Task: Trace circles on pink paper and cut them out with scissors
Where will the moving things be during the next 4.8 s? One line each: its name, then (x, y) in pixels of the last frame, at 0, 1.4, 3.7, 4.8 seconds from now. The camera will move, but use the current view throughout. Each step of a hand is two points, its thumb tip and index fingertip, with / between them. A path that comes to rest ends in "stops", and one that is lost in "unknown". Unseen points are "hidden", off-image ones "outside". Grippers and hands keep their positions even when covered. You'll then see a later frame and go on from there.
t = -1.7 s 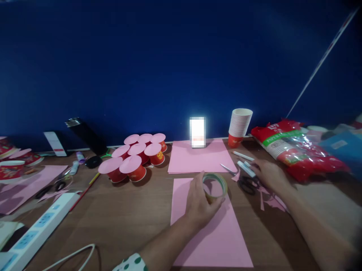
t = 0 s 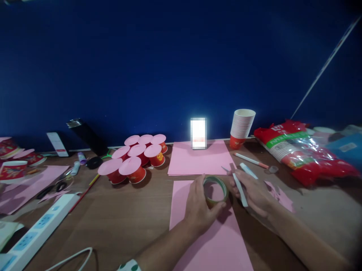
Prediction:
white marker pen: (240, 190) (246, 190) (203, 224) (224, 245)
translucent marker cap: (234, 174) (237, 169) hidden (262, 174)
left hand: (222, 204)/(206, 175) (220, 203)/(205, 175) (204, 228)/(209, 227) (224, 228)/(227, 231)
right hand: (233, 171)/(229, 174) (235, 168)/(233, 173) (265, 175)/(261, 169) (219, 251)/(204, 222)

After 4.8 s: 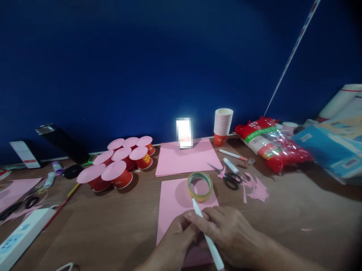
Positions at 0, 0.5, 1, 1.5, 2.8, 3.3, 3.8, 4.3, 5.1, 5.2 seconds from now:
white marker pen: (207, 234) (227, 178) (212, 178) stops
left hand: (205, 218)/(210, 221) (207, 229)/(209, 230) (206, 227)/(204, 226) (207, 227)/(204, 226) (207, 227)/(203, 226) (209, 229)/(204, 226) (207, 232)/(204, 226) (209, 240)/(204, 228) (203, 197)/(195, 173) (205, 199)/(195, 173)
right hand: (203, 241)/(188, 216) (219, 183)/(214, 177) (201, 200)/(204, 171) (201, 198)/(203, 172) (201, 197)/(204, 171) (201, 197)/(204, 172) (201, 198)/(204, 171) (202, 198)/(204, 171) (202, 194)/(205, 170) (202, 194)/(205, 169)

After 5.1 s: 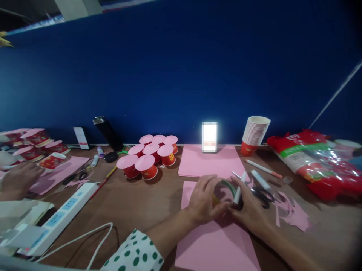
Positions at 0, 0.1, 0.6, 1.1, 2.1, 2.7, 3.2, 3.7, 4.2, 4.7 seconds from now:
yellowish tape roll: (224, 193) (224, 194) (223, 194) (224, 195) (226, 190) (223, 191) (226, 202) (224, 193) stops
white marker pen: (240, 190) (240, 190) (239, 189) (239, 190) (259, 180) (248, 193) (253, 199) (246, 192) (246, 188) (245, 188)
left hand: (230, 206)/(222, 180) (231, 209)/(222, 180) (232, 210)/(221, 180) (232, 209)/(223, 181) (226, 203)/(230, 206) (227, 193)/(229, 199) unknown
right hand: (227, 204)/(231, 179) (226, 204)/(231, 178) (227, 205)/(232, 178) (226, 204)/(232, 176) (252, 183)/(246, 171) (241, 203)/(234, 183) (244, 206)/(236, 191) (241, 200)/(235, 184) (237, 193)/(232, 181) (238, 192)/(233, 182)

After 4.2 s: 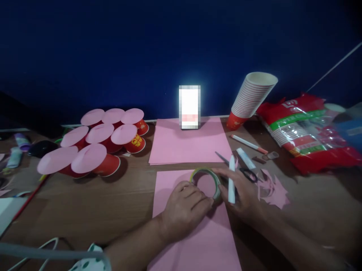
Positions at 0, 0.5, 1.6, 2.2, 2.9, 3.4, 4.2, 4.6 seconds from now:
white marker pen: (232, 178) (232, 179) (238, 179) (236, 177) (243, 174) (231, 150) (180, 167) (175, 169)
left hand: (207, 202)/(212, 202) (209, 204)/(211, 205) (209, 204)/(214, 205) (211, 206)/(214, 204) (209, 203)/(211, 205) (212, 205)/(212, 201) (205, 201)/(201, 209) (206, 204)/(204, 207)
right hand: (220, 184)/(215, 170) (222, 184)/(217, 174) (233, 179)/(226, 166) (229, 178)/(224, 167) (234, 177)/(230, 164) (224, 148)/(219, 151) (176, 167)/(182, 173) (173, 172)/(180, 176)

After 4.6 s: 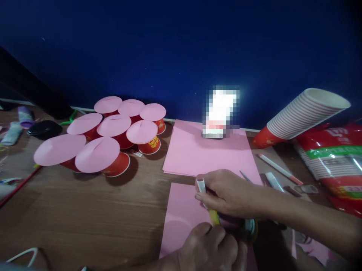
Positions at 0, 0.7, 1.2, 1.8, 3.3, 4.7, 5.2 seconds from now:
yellowish tape roll: (232, 224) (234, 228) (234, 223) (235, 223) (237, 216) (241, 219) (242, 224)
white marker pen: (202, 189) (197, 196) (199, 188) (199, 192) (236, 178) outside outside
left hand: (236, 243)/(233, 248) (236, 241)/(233, 248) (238, 236)/(241, 242) (239, 237)/(239, 241) (243, 241)/(248, 240) (243, 248)/(245, 244) (249, 254)/(247, 245)
right hand: (199, 193)/(207, 200) (198, 205)/(208, 206) (198, 198)/(209, 201) (199, 200)/(207, 203) (232, 177)/(235, 185) outside outside

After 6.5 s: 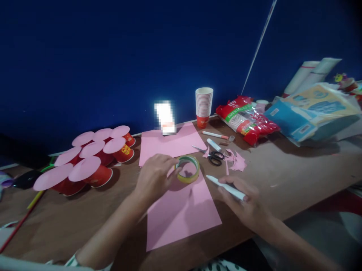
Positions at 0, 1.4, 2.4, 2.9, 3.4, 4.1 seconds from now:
white marker pen: (227, 188) (175, 195) (174, 193) (177, 195) (191, 198) (212, 190)
left hand: (180, 168)/(181, 163) (185, 179)/(196, 158) (183, 177)/(193, 162) (185, 178)/(194, 161) (185, 178)/(196, 158) (185, 179)/(197, 159)
right hand: (223, 188)/(220, 186) (175, 197)/(173, 185) (175, 193)/(173, 184) (175, 199)/(175, 186) (198, 200)/(186, 193) (216, 193)/(205, 186)

